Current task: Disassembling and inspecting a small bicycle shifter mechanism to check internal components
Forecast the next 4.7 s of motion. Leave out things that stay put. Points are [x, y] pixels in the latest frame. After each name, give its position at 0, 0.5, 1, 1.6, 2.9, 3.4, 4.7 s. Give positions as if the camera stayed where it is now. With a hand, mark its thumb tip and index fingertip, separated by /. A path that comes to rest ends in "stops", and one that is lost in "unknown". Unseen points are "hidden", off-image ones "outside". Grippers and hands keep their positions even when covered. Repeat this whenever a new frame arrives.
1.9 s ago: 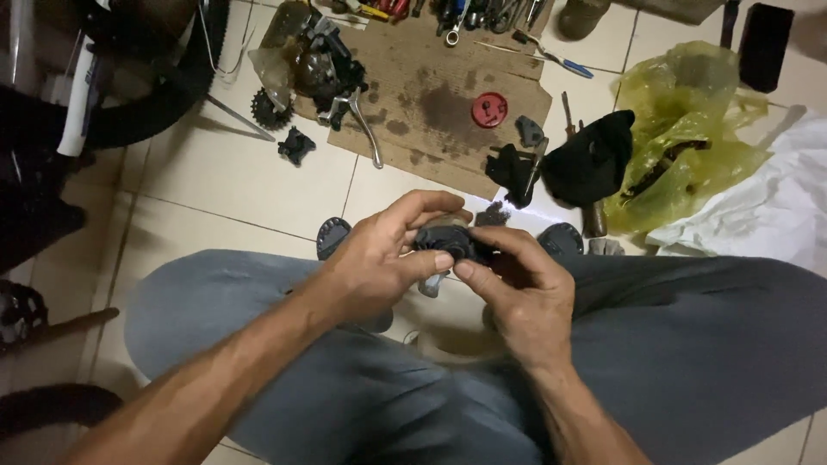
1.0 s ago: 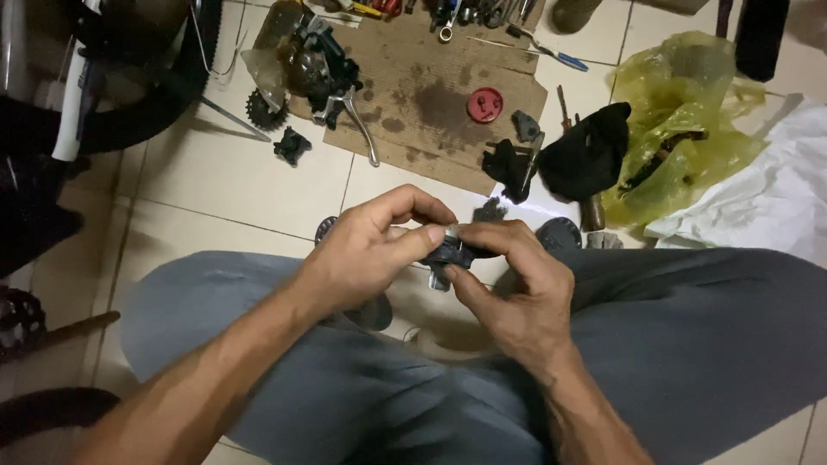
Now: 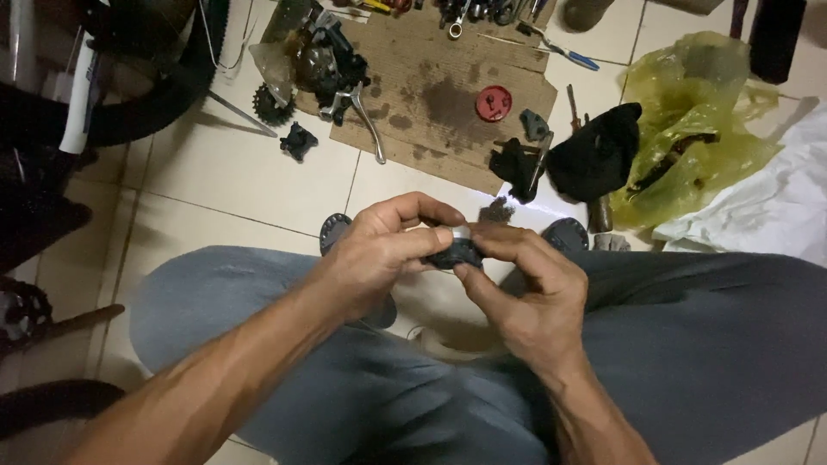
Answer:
black and silver bicycle shifter mechanism: [455, 251] [448, 263] [445, 252] [446, 270] [442, 267] [439, 271] [454, 266]
left hand: [450, 233]/[461, 217] [447, 244]/[459, 233] [447, 288]/[458, 227] [451, 284]/[472, 241] [442, 293]/[453, 250] [437, 290]/[455, 257] [439, 341]/[459, 237]
right hand: [457, 268]/[476, 244] [449, 265]/[453, 252] [458, 269]/[466, 243] [464, 286]/[470, 264] [460, 291]/[471, 273] [457, 293]/[468, 275] [473, 269]/[484, 259]

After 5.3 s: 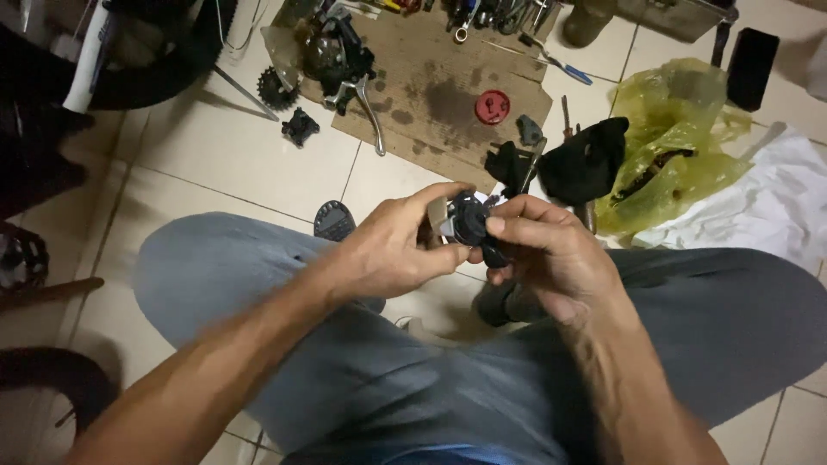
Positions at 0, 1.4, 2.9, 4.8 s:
black and silver bicycle shifter mechanism: [469, 222] [480, 212] [462, 205] hidden
left hand: [461, 254]/[470, 193] [488, 232]/[465, 210] [475, 219]/[470, 195] unknown
right hand: [489, 225]/[486, 220] [507, 218]/[505, 221] [476, 225]/[493, 210] [509, 118]/[506, 114]

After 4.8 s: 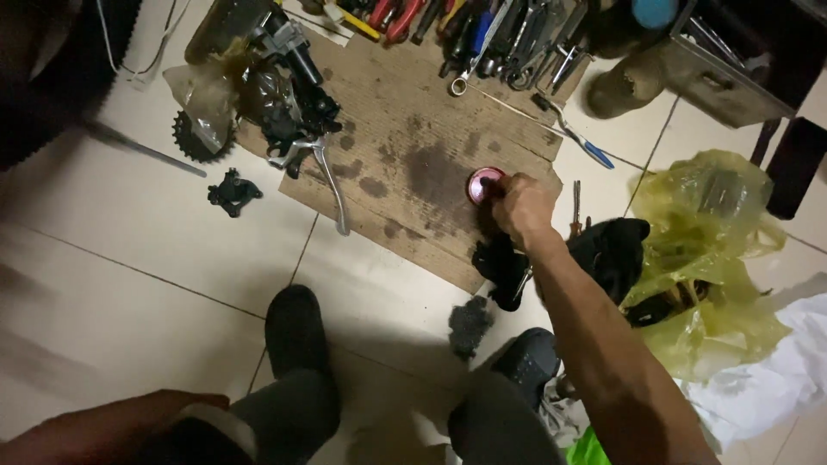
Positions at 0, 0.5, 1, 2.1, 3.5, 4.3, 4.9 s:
right hand: [504, 205]/[499, 196] [501, 339]/[514, 317] outside outside outside outside outside

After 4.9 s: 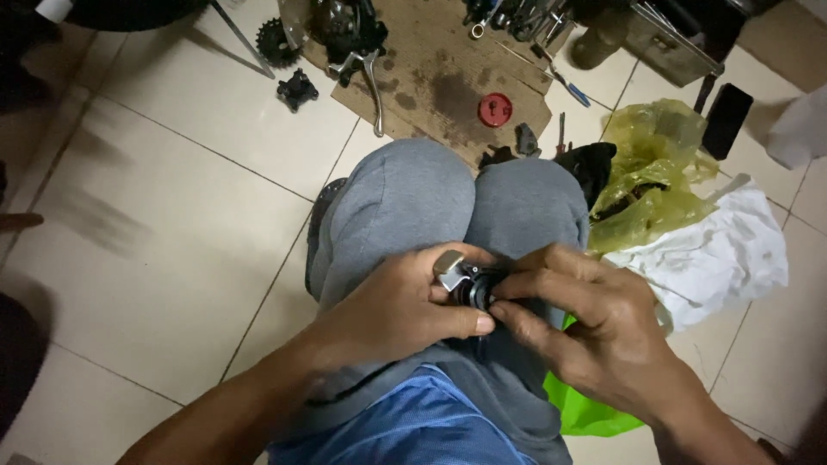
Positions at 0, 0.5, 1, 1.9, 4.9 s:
black and silver bicycle shifter mechanism: [474, 287] [475, 284] [484, 278] [482, 272] [442, 2]
left hand: [487, 325]/[501, 273] [485, 315]/[495, 259] [484, 303]/[496, 247] [492, 305]/[500, 251] outside
right hand: [498, 312]/[498, 297] [510, 298]/[508, 285] [503, 293]/[508, 289] [515, 293]/[503, 283] [520, 58]/[533, 43]

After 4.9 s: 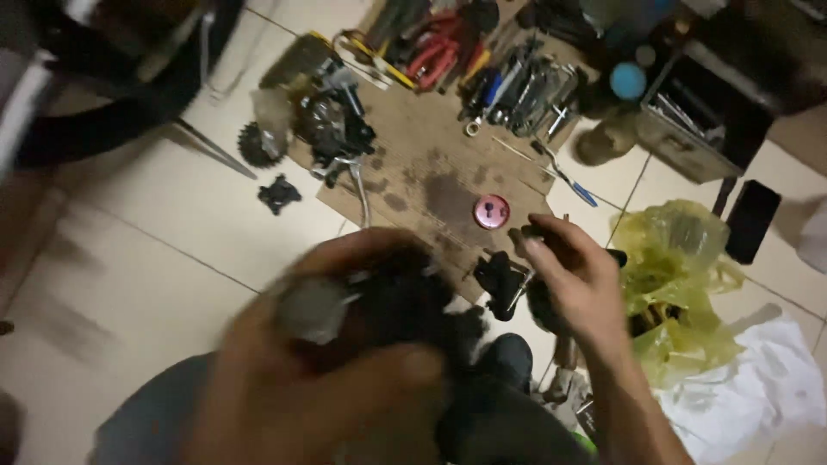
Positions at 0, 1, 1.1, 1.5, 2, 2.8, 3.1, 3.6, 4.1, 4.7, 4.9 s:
black and silver bicycle shifter mechanism: [381, 310] [456, 411] [445, 421] [443, 426] [452, 418] outside outside [433, 462] outside outside outside
left hand: [453, 335]/[435, 227] outside/[461, 360] outside/[457, 364] outside/[446, 405] outside/[456, 390] outside/[450, 406] outside/[440, 407] outside/[443, 413] outside/[469, 435] outside outside
right hand: [508, 239]/[526, 206] outside/[487, 385] outside/[477, 394] outside/[454, 418] outside/[449, 434] outside outside outside/[464, 462] outside/[493, 439] outside outside

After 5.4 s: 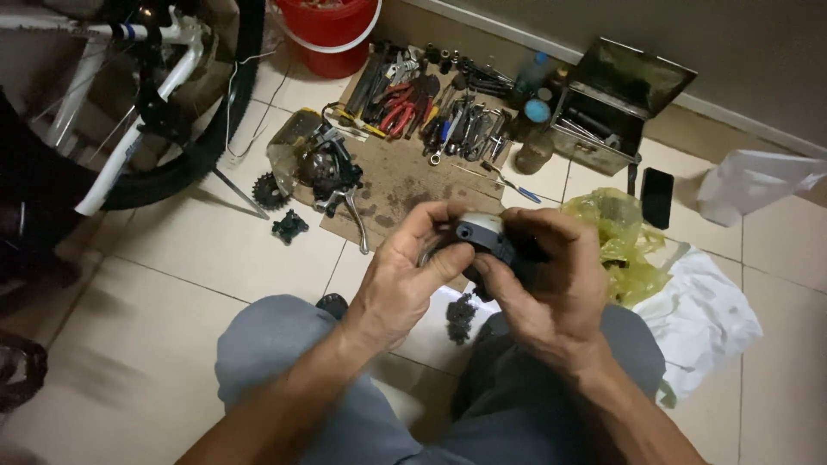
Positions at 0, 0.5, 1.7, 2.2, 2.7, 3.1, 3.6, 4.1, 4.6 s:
black and silver bicycle shifter mechanism: [483, 239] [487, 244] [500, 244] [483, 251] [473, 257] [484, 260] [483, 265] [490, 254] [490, 245]
left hand: [467, 249]/[468, 211] [471, 255]/[471, 213] [491, 254]/[492, 213] [478, 246]/[475, 228] [474, 247]/[466, 233] [486, 261]/[485, 239] [491, 274]/[486, 246] [489, 270]/[478, 224] [492, 259]/[480, 224]
right hand: [471, 260]/[523, 205] [479, 269]/[516, 214] [500, 262]/[535, 221] [494, 269]/[502, 238] [483, 274]/[493, 247] [491, 283]/[502, 252] [495, 294]/[507, 245] [501, 286]/[535, 212] [495, 262]/[493, 244]

